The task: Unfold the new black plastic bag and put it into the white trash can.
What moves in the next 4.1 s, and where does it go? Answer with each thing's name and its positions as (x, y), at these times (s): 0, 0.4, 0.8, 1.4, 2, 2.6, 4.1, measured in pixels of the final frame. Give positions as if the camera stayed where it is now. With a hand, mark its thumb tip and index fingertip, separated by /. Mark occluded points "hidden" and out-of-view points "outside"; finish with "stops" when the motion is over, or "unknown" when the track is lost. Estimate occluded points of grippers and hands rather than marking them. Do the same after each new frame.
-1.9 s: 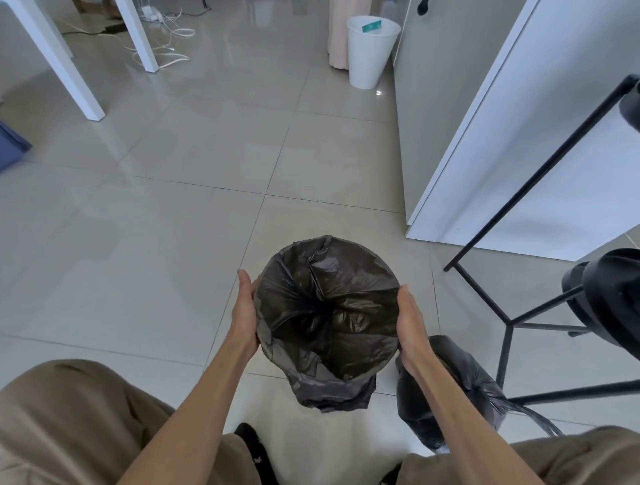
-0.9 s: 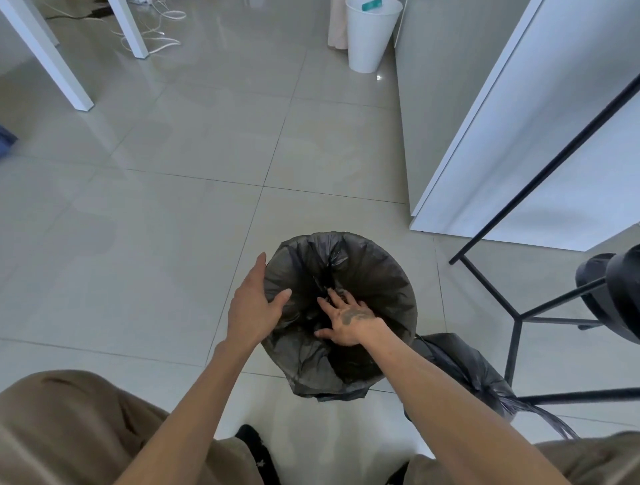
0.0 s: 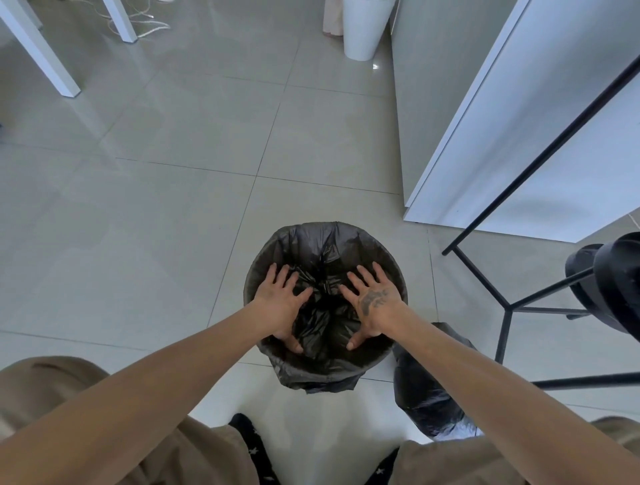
trash can lined with black plastic bag: (325, 302) (326, 304) (324, 304) (323, 303) (323, 300) (323, 300) (391, 237)
left hand: (302, 351)/(310, 282) (301, 349)/(308, 278) (332, 312)/(336, 300) (361, 338)/(354, 328) (302, 320)/(299, 289) (309, 313)/(291, 290) (346, 232)/(340, 213)
right hand: (348, 345)/(341, 280) (345, 343)/(340, 280) (326, 263)/(318, 261) (302, 269)/(310, 258) (344, 321)/(339, 286) (345, 318)/(346, 281) (454, 272)/(461, 247)

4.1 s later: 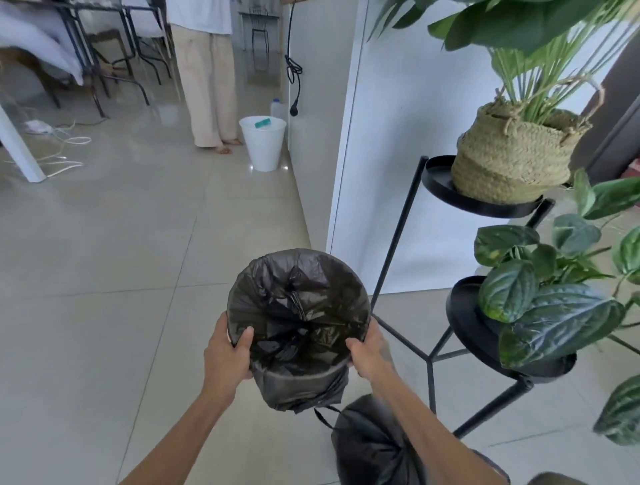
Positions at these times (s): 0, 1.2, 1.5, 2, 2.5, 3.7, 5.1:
trash can lined with black plastic bag: (299, 322) (330, 304) (330, 305) (330, 305) (330, 305) hidden hidden
full tied black garbage bag: (382, 467) (382, 467) (382, 467) (389, 464) (375, 455) hidden hidden
left hand: (251, 329)/(243, 312) (301, 312)/(286, 304) (341, 386)/(345, 384) (361, 430)/(368, 434) (344, 438)/(361, 402) unknown
right hand: (355, 342)/(357, 318) (382, 346)/(397, 341) (414, 423)/(417, 423) outside (449, 468)/(463, 440) unknown

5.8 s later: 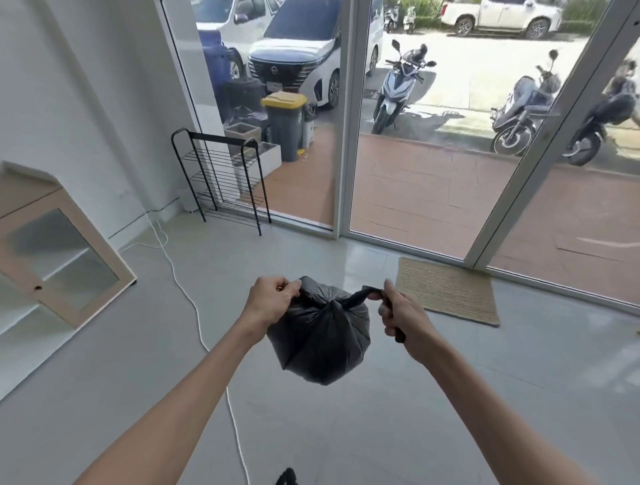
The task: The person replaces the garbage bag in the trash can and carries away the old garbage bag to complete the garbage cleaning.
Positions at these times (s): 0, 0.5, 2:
full tied black garbage bag: (319, 331) (312, 228) (307, 189)
left hand: (298, 280)/(297, 297) (297, 203)/(294, 215) (299, 184)/(296, 186)
right hand: (385, 279)/(369, 300) (355, 209)/(345, 218) (328, 192)/(325, 193)

